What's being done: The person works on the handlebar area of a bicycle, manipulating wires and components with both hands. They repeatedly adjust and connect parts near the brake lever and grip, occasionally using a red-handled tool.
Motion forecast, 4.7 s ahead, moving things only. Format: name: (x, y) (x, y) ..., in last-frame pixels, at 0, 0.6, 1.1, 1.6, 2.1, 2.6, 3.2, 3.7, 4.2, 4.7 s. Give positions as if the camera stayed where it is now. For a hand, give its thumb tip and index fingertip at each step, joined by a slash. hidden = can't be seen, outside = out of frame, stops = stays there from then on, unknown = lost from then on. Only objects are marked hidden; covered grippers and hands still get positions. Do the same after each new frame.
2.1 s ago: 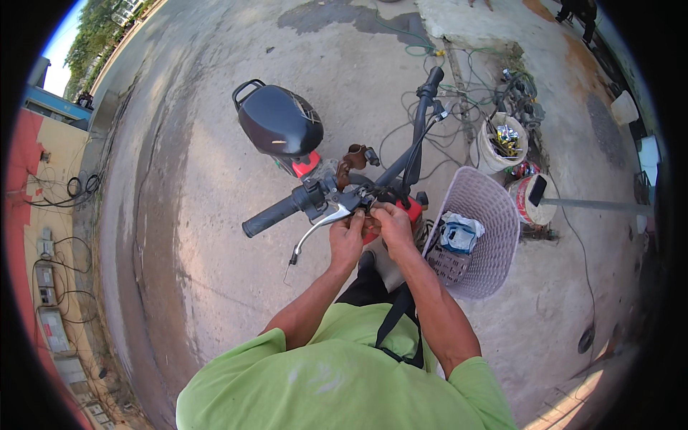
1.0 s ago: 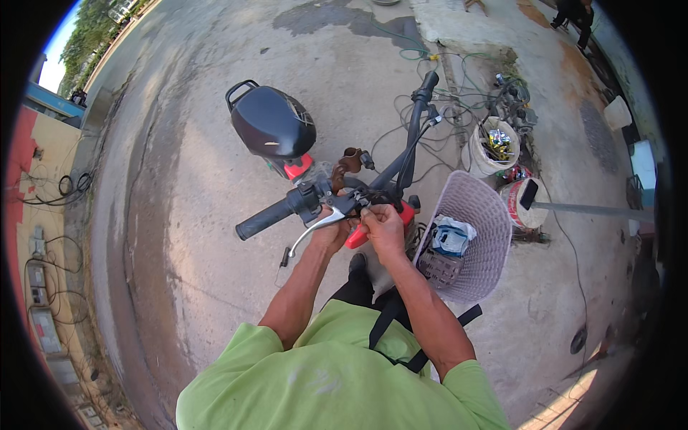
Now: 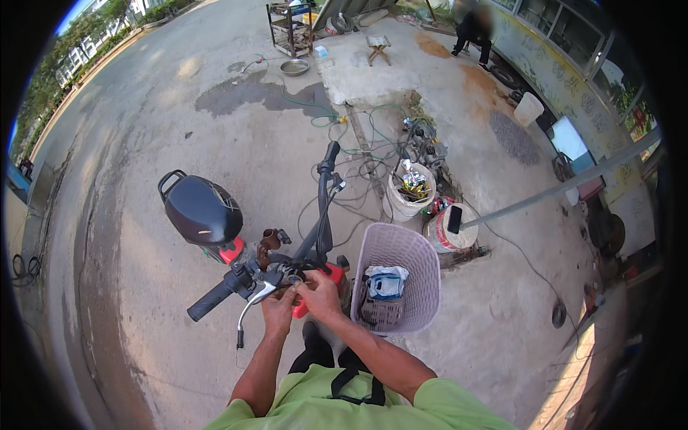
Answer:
left hand: (294, 286)/(295, 283) (291, 283)/(293, 283) (292, 287)/(291, 279) (288, 288)/(289, 279) (271, 276)/(276, 268) (269, 273)/(276, 265) (277, 277)/(279, 265) (295, 290)/(294, 283) stops
right hand: (297, 282)/(301, 275) (304, 294)/(311, 289) (297, 291)/(298, 279) (292, 277)/(297, 286) (289, 279)/(291, 285) (293, 282)/(297, 281) (296, 276)/(304, 279) (305, 281)/(303, 286) (312, 284)/(303, 288) (309, 284)/(309, 273)

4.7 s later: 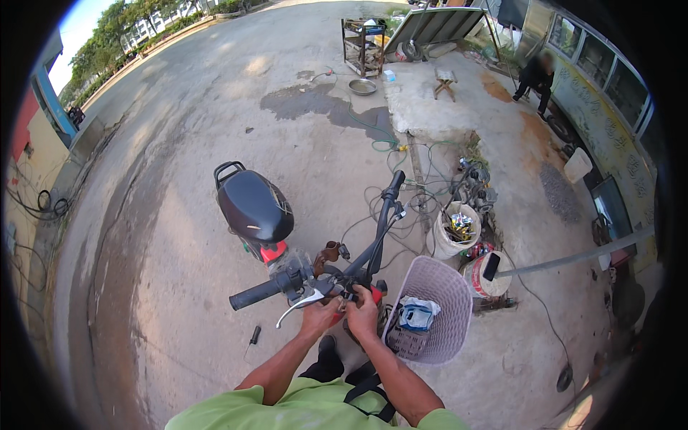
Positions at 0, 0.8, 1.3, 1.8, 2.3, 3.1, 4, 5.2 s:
black wire bundle with connectors: (345, 300) (341, 297) (341, 296) (337, 294) stops
left hand: (340, 300)/(338, 296) (340, 296)/(338, 295) (338, 297)/(336, 296) (336, 300)/(337, 295) (324, 298)/(326, 295) (327, 288)/(327, 284) (316, 280)/(324, 279) (329, 292)/(331, 293)
right hand: (349, 300)/(352, 290) (344, 301)/(350, 290) (345, 295)/(348, 296) (339, 289)/(339, 294) (339, 290)/(339, 294) (339, 290)/(342, 289) (333, 291)/(345, 288) (339, 291)/(343, 290)

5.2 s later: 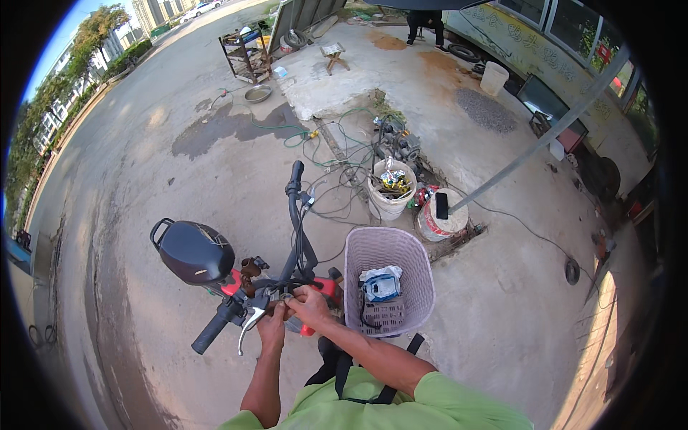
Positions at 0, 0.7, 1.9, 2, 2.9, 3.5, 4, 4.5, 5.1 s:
left hand: (279, 302)/(283, 302) (284, 299)/(289, 302) (286, 300)/(290, 303) (286, 301)/(289, 304) (289, 304)/(291, 305) (281, 300)/(280, 297) (269, 294)/(275, 292) (259, 296)/(271, 288) (275, 298)/(278, 290)

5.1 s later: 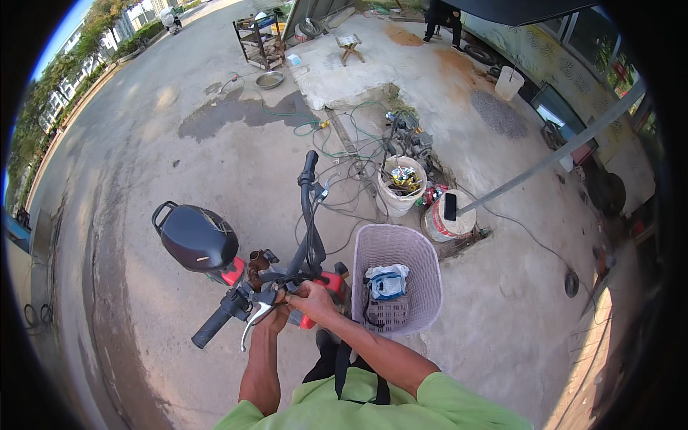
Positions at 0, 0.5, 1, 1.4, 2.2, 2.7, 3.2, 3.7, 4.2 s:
black wire bundle with connectors: (286, 295) (296, 291) (300, 294) (301, 296) (285, 295) (288, 294) (286, 295) (289, 294) (289, 288)
left hand: (280, 292)/(283, 284) (289, 290)/(297, 292) (293, 290)/(295, 287) (289, 292)/(289, 289) (286, 296)/(293, 295) (263, 294)/(274, 284) (267, 294)/(278, 287) (281, 288)/(284, 285) (288, 294)/(292, 285)
right hand: (288, 298)/(294, 296) (300, 286)/(300, 287) (305, 292)/(304, 295) (306, 295)/(304, 297) (285, 292)/(291, 292) (288, 293)/(292, 289) (287, 296)/(294, 290) (289, 295)/(295, 290) (293, 291)/(299, 282)

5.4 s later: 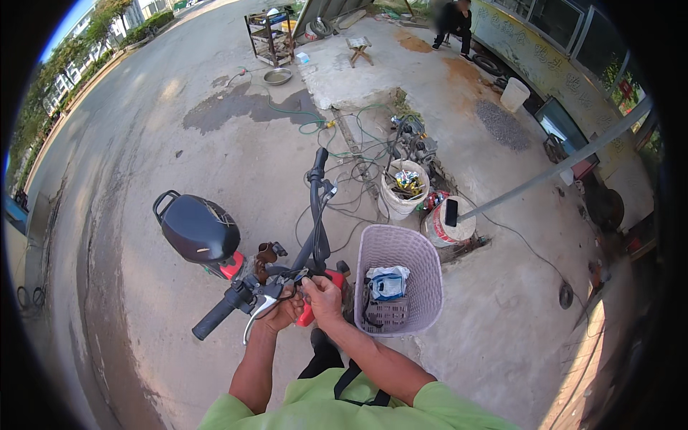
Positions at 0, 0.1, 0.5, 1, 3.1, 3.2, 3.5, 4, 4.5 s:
left hand: (288, 290)/(292, 289) (291, 288)/(294, 290) (296, 288)/(303, 290) (296, 289)/(294, 293) (286, 287)/(296, 287) (286, 287)/(295, 289) (289, 288)/(297, 285) (303, 295)/(302, 286) (297, 298)/(296, 287)
right hand: (304, 279)/(305, 281) (308, 279)/(308, 284) (320, 278)/(317, 285) (309, 278)/(310, 286) (299, 288)/(300, 280) (303, 284)/(303, 277) (306, 289)/(304, 289) (302, 288)/(300, 301) (291, 292)/(296, 302)

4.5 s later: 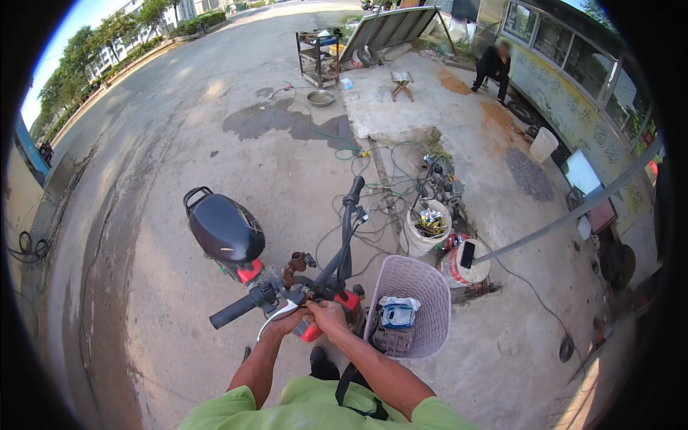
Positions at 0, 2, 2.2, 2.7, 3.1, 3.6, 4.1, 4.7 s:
black wire bundle with connectors: (306, 305) (311, 302) (311, 300) (315, 301) stops
left hand: (311, 310)/(312, 300) (294, 291)/(297, 288) (300, 295)/(304, 288) (304, 302)/(308, 292) (317, 309)/(316, 303) (317, 305)/(320, 303) stops
right hand: (307, 303)/(310, 313) (310, 304)/(320, 298) (312, 300)/(322, 296) (318, 298)/(322, 296) (322, 299)/(324, 297) (330, 304)/(327, 304) (319, 307)/(314, 311) (361, 157)/(389, 125)

